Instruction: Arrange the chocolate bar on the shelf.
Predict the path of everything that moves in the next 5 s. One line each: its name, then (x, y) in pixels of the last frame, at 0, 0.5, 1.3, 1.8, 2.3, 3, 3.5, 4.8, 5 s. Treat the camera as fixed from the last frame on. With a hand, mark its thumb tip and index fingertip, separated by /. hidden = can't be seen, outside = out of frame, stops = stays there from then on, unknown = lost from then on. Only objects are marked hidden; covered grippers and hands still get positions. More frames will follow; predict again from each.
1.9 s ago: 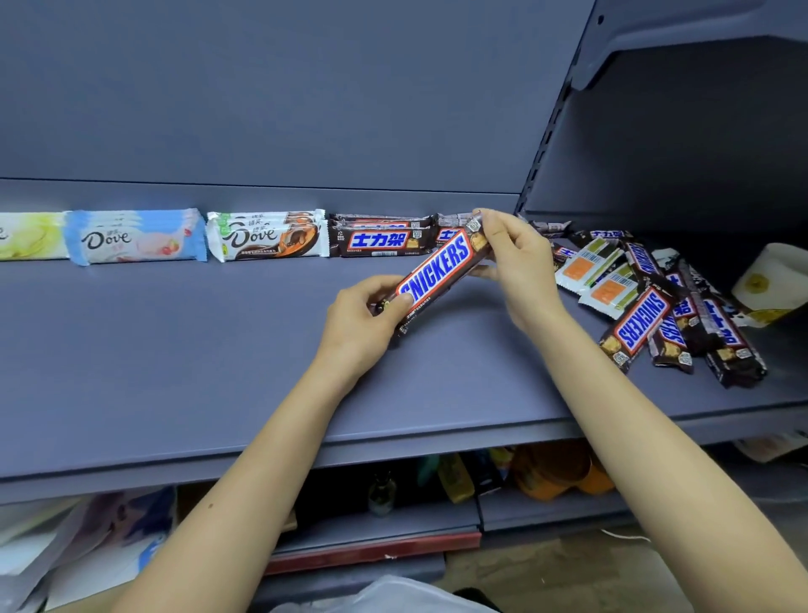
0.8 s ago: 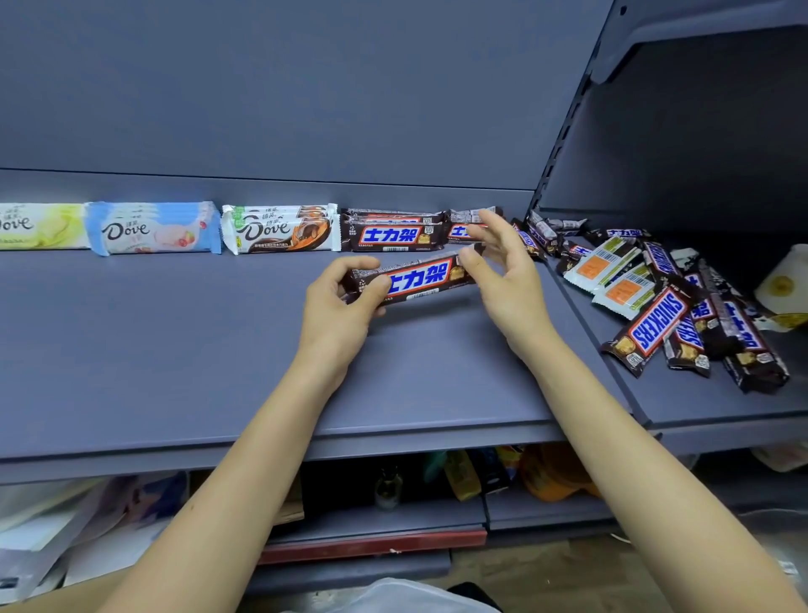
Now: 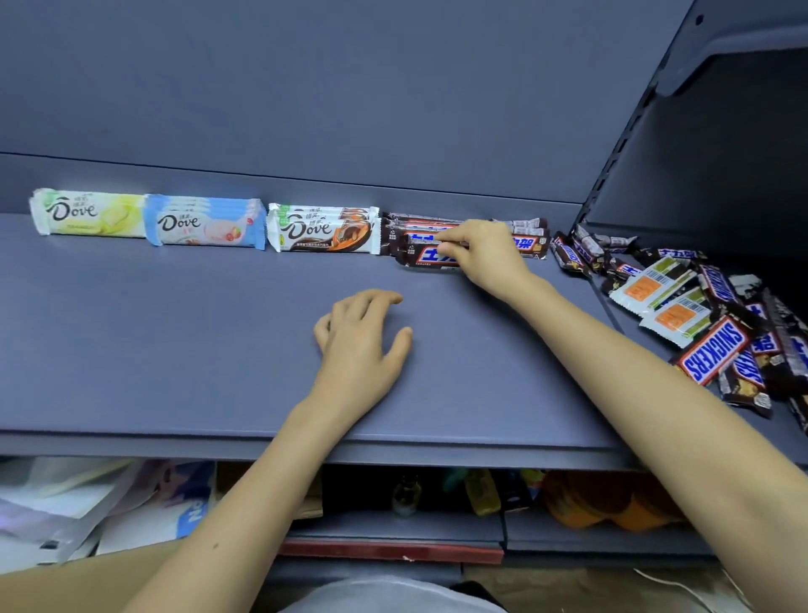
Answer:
small Snickers bar: (567, 254) (567, 254) (560, 253) (556, 252) (464, 293) (426, 322) (525, 247) stops
left hand: (406, 328)/(399, 296) (403, 324)/(399, 292) (405, 326)/(409, 303) (408, 329)/(409, 312) (404, 315)/(404, 294) (411, 312)/(414, 289) (414, 334)/(422, 328) (414, 332)/(425, 329) (423, 339)/(427, 332)
right hand: (440, 241)/(439, 241) (428, 237)/(427, 237) (549, 228)/(535, 246) (568, 250)/(550, 245) (491, 259)/(490, 252) (441, 308)/(433, 299) (536, 239)/(530, 234) (590, 255)/(589, 236) (612, 239)/(604, 221)

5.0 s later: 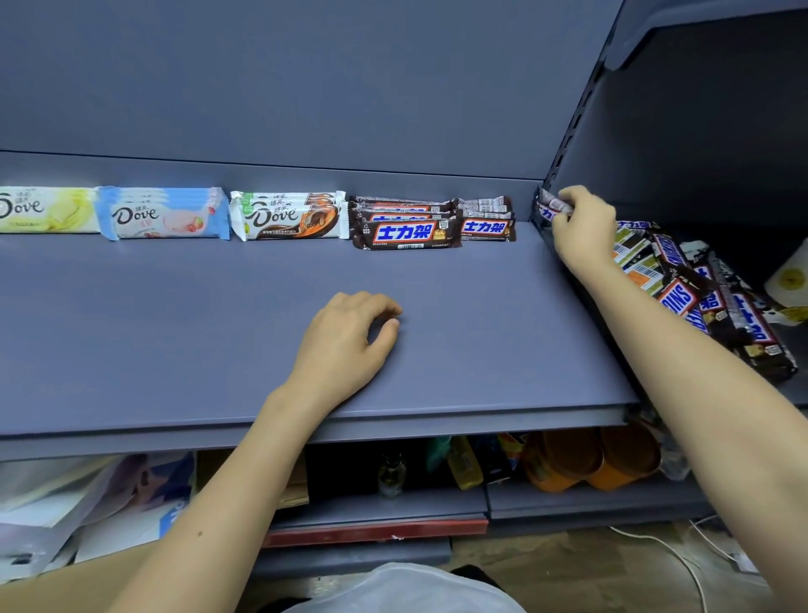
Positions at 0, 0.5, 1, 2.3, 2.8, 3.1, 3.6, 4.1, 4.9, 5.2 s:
small Snickers bar: (552, 209) (385, 269) (380, 266) (492, 231) stops
small Snickers bar: (576, 218) (576, 218) (576, 218) (576, 218) (576, 218) (559, 216) (550, 205) (460, 202) (338, 304) (348, 307)
left hand: (394, 317)/(399, 311) (393, 272)/(395, 265) (398, 274)/(398, 252) (411, 336)/(412, 313) (414, 338)/(418, 323) (414, 338)/(418, 328) (419, 336)/(423, 337) (413, 318)/(425, 320) (379, 293)/(378, 278) (380, 303)/(388, 290)
right hand: (572, 212)/(564, 195) (418, 276)/(412, 245) (406, 282)/(402, 258) (500, 223)/(494, 224) (557, 219)/(560, 201) (550, 225)/(564, 202) (553, 210)/(556, 212) (496, 215)/(493, 222) (413, 313)/(404, 304) (425, 275)/(400, 302)

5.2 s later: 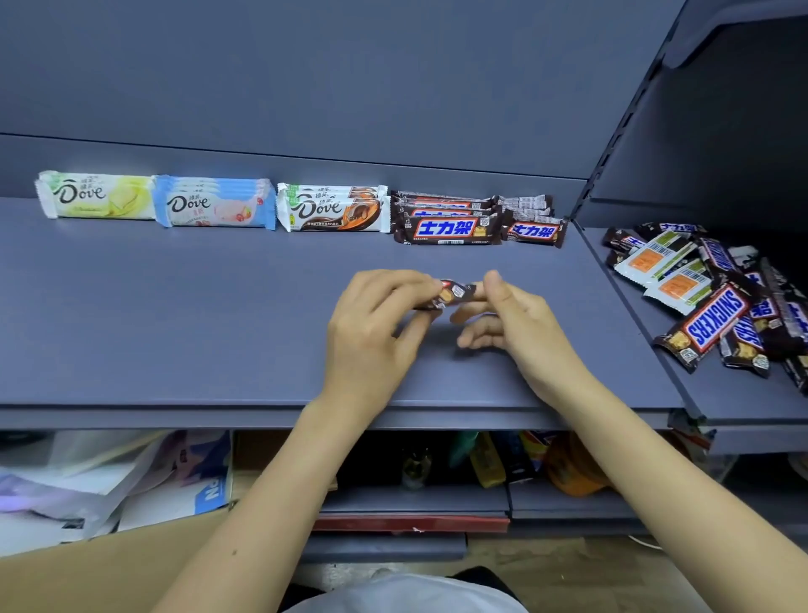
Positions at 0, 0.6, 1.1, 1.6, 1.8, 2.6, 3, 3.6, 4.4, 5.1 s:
small Snickers bar: (447, 294) (439, 300) (454, 303) (537, 235) (539, 227) (548, 230) (546, 231) (537, 238) stops
white and brown Dove bar: (654, 258) (654, 258) (654, 258) (654, 258) (654, 258) (654, 258) (654, 258) (700, 253) (596, 217) (541, 254)
left hand: (431, 297)/(442, 284) (383, 281)/(389, 249) (425, 285)/(434, 281) (427, 284)/(428, 268) (424, 283)/(432, 277) (415, 279)/(436, 285) (417, 279)/(440, 289) (440, 304)/(450, 310) (442, 305)/(453, 313) (449, 275)/(454, 270)
right hand: (476, 270)/(450, 296) (466, 292)/(463, 307) (447, 301)/(443, 277) (532, 239)/(523, 229) (542, 227)/(537, 219) (531, 243)/(538, 210) (527, 241)/(547, 191) (603, 261)/(618, 245) (615, 222)/(606, 209) (583, 238)/(578, 233)

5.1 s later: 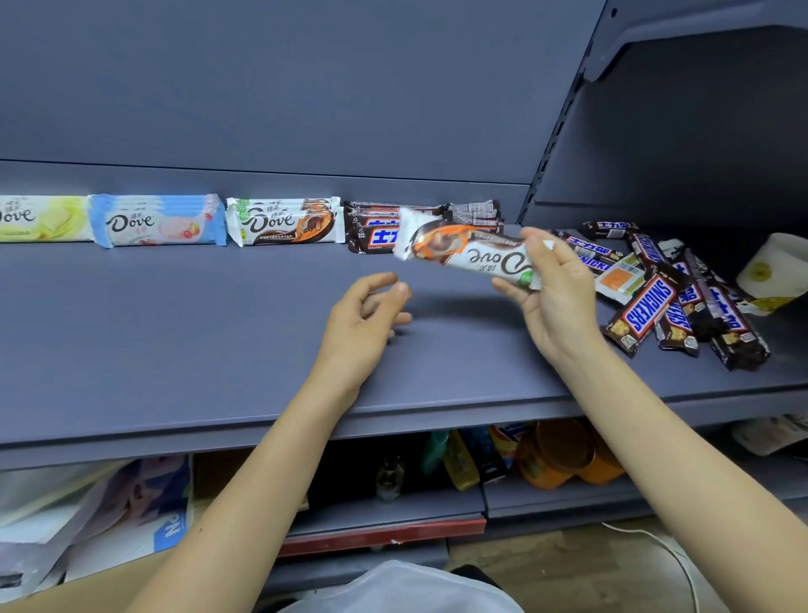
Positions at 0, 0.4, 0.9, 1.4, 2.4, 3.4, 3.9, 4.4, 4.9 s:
white and brown Dove bar: (470, 250) (426, 302) (395, 274) (376, 272) (369, 270) (279, 252) (275, 235) (271, 229) (288, 230)
left hand: (400, 280)/(405, 274) (395, 283)/(400, 278) (358, 269)/(361, 261) (337, 267)/(340, 263) (331, 269)/(334, 263) (269, 297)/(263, 275) (257, 318)/(272, 316) (262, 321)/(274, 320) (370, 310)/(376, 305)
right hand: (524, 237)/(518, 233) (474, 270)/(465, 266) (480, 232)/(459, 242) (468, 245)/(474, 218) (428, 202)/(401, 222) (291, 247)/(281, 238) (283, 222)/(280, 214) (283, 218)/(276, 200) (427, 224)/(430, 200)

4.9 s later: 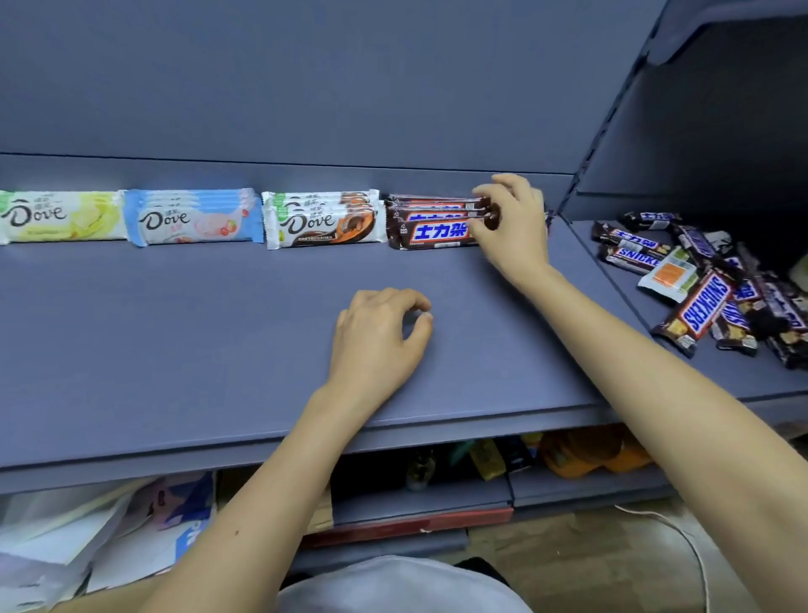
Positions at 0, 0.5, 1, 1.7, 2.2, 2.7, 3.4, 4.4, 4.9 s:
small Snickers bar: (525, 233) (529, 234) (552, 238) stops
long Snickers bar: (633, 259) (633, 259) (617, 258) (516, 230) (469, 277) (477, 263) (458, 300) (471, 233) (447, 240)
left hand: (424, 314)/(428, 307) (435, 318)/(436, 316) (495, 324)/(491, 317) (464, 274)/(462, 262) (421, 272)/(408, 250) (454, 296)/(438, 282) (411, 287)/(411, 283) (412, 301)/(414, 285) (418, 303)/(425, 294)
right hand: (473, 219)/(474, 193) (523, 239)/(534, 202) (609, 259)/(626, 249) (526, 199)/(523, 184) (489, 296)/(493, 218) (471, 253)/(467, 249) (477, 249)/(462, 237) (466, 224)/(462, 215) (441, 223)/(435, 220)

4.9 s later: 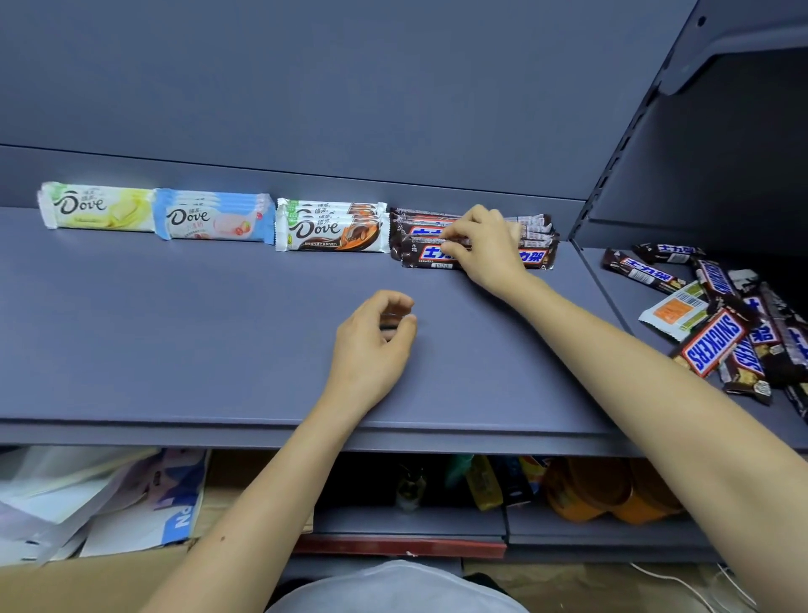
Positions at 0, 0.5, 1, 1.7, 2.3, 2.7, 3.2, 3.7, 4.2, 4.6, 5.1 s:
left hand: (405, 312)/(413, 304) (408, 314)/(417, 307) (410, 316)/(419, 309) (411, 316)/(422, 312) (412, 317)/(424, 315) (413, 318)/(425, 318) (414, 318)/(425, 320) stops
right hand: (443, 239)/(439, 235) (439, 259)/(427, 249) (459, 259)/(456, 238) (457, 250)/(459, 231) (466, 242)/(470, 222) (480, 257)/(479, 230) (478, 259)/(478, 229) (507, 249)/(504, 222) (469, 253)/(479, 235) (441, 261)/(453, 229) (443, 256)/(451, 243)

